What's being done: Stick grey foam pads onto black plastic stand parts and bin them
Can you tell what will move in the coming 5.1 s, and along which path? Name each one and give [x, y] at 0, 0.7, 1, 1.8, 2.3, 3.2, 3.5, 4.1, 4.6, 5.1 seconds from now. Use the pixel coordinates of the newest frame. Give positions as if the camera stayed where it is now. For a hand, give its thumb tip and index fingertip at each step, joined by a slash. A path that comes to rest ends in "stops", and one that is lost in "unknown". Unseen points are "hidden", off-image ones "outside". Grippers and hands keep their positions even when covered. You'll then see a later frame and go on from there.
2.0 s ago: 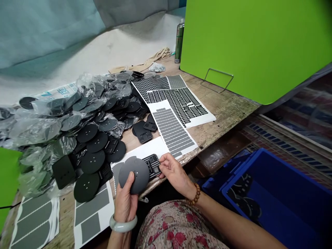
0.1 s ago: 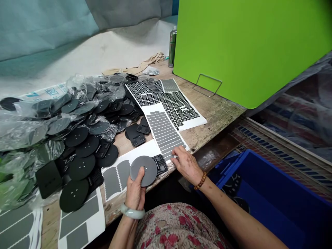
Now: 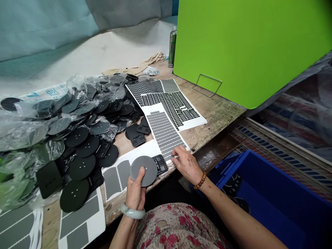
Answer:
black plastic stand with round base: [148, 169] [139, 175] [128, 188] [128, 190] [129, 191] [130, 189] [129, 189] [128, 192] [128, 197] [120, 189]
straight grey foam strip: [178, 154] [165, 164] [147, 173] [141, 171] [141, 171] [141, 170] [141, 170] [140, 172] [144, 178] hidden
left hand: [143, 167]/[142, 163] [132, 173]/[129, 166] [120, 185]/[116, 176] [120, 188]/[115, 179] [122, 188]/[118, 177] [125, 189]/[120, 179] [125, 190]/[119, 181] [119, 188]/[114, 180] [120, 192]/[118, 183] [108, 190]/[108, 182]
right hand: [175, 158]/[173, 157] [168, 162]/[171, 162] [151, 172]/[151, 171] [145, 169]/[148, 164] [147, 168]/[148, 164] [148, 168]/[145, 167] [146, 178]/[138, 167] [153, 166]/[146, 161] [148, 181]/[145, 180] [134, 197]/[140, 193]

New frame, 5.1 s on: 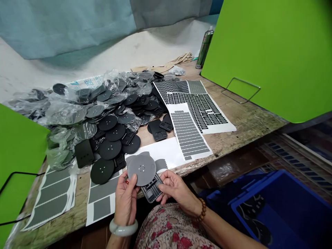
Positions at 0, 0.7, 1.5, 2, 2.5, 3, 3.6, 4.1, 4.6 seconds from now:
black plastic stand with round base: [144, 174] [139, 174] [137, 172] stops
curved grey foam pad: hidden [159, 161] [159, 161] [159, 161] [155, 150] [129, 159] stops
left hand: [135, 173]/[132, 166] [136, 172]/[128, 162] [163, 183]/[162, 169] [166, 183]/[162, 166] [161, 183]/[162, 171] [121, 190]/[123, 183] [132, 185]/[132, 175] [133, 182]/[131, 172] [133, 181]/[132, 172]
right hand: [157, 184]/[161, 183] [166, 159]/[165, 162] [166, 159]/[164, 160] [166, 157]/[164, 159] [163, 148]/[162, 151] [140, 155]/[138, 157] [137, 153]/[136, 158] stops

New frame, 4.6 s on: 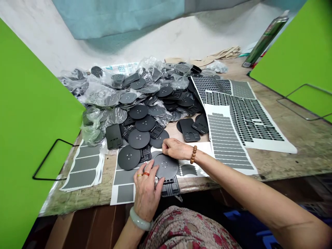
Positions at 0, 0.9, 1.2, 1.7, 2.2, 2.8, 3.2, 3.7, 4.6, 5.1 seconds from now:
black plastic stand with round base: [167, 172] [167, 172] [167, 172] [167, 172] [168, 171] [168, 172] [170, 169] [169, 161] stops
left hand: [160, 177]/[159, 167] [160, 176]/[159, 164] [160, 176]/[159, 163] [160, 175]/[160, 163] [160, 167]/[160, 157] [163, 152]/[161, 155] [156, 167]/[149, 168] [162, 166]/[155, 169] [189, 194]/[193, 177] [190, 196]/[193, 177]
right hand: [167, 150]/[164, 154] [167, 150]/[164, 153] [166, 150]/[164, 152] [166, 150]/[164, 151] [168, 148]/[166, 149] [179, 166]/[180, 161] [185, 149]/[183, 149] [199, 169]/[196, 169] stops

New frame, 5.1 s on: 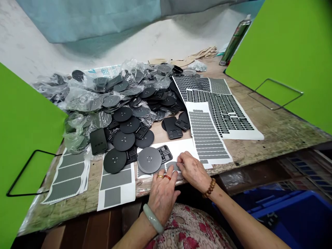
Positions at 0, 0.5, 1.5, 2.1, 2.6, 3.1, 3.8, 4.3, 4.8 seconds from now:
curved grey foam pad: [172, 163] [170, 162] [143, 150] [144, 150] stops
left hand: [175, 190]/[177, 172] [176, 191]/[178, 171] [135, 169]/[137, 164] [137, 169]/[139, 165] [138, 170]/[140, 165] [139, 170]/[140, 164] [145, 165]/[148, 157] [146, 165]/[147, 158] [146, 165]/[148, 161]
right hand: [181, 162]/[179, 164] [178, 159]/[178, 163] [150, 149]/[154, 150] [151, 149]/[154, 151] [151, 150]/[154, 150] [152, 149]/[154, 150] [153, 149]/[154, 150] [155, 147]/[154, 150] [153, 150]/[152, 151]

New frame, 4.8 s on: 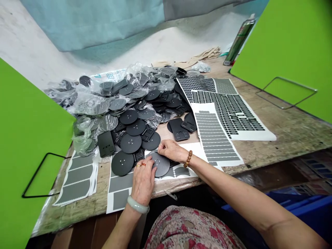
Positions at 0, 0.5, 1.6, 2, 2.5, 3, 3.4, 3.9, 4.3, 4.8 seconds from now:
left hand: [154, 167]/[155, 163] [153, 166]/[156, 163] [153, 166]/[156, 162] [153, 166]/[156, 162] [152, 166]/[156, 162] [153, 166]/[156, 162] [153, 166]/[156, 162] [156, 166]/[158, 156] [153, 155]/[154, 151] [154, 157]/[150, 158]
right hand: [160, 152]/[160, 154] [158, 151]/[161, 152] [160, 152]/[162, 152] [161, 151]/[162, 153] [163, 149]/[161, 151] [164, 150]/[161, 151] [165, 147]/[162, 149] [162, 150]/[161, 152] [175, 153]/[175, 155] [172, 161]/[173, 155]

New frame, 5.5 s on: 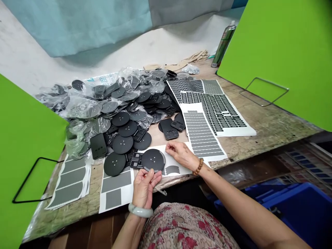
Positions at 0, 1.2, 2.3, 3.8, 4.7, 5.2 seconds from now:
curved grey foam pad: [172, 167] [172, 167] [174, 164] [156, 150] [148, 154] [148, 154]
left hand: [156, 168]/[148, 174] [173, 190]/[179, 176] [175, 191]/[178, 174] [158, 184]/[161, 179] [147, 180]/[149, 175] [147, 180]/[149, 174]
right hand: [167, 150]/[167, 153] [182, 166]/[180, 166] [182, 160]/[181, 163] [161, 148]/[164, 149] [153, 151]/[153, 151] [152, 151]/[153, 151]

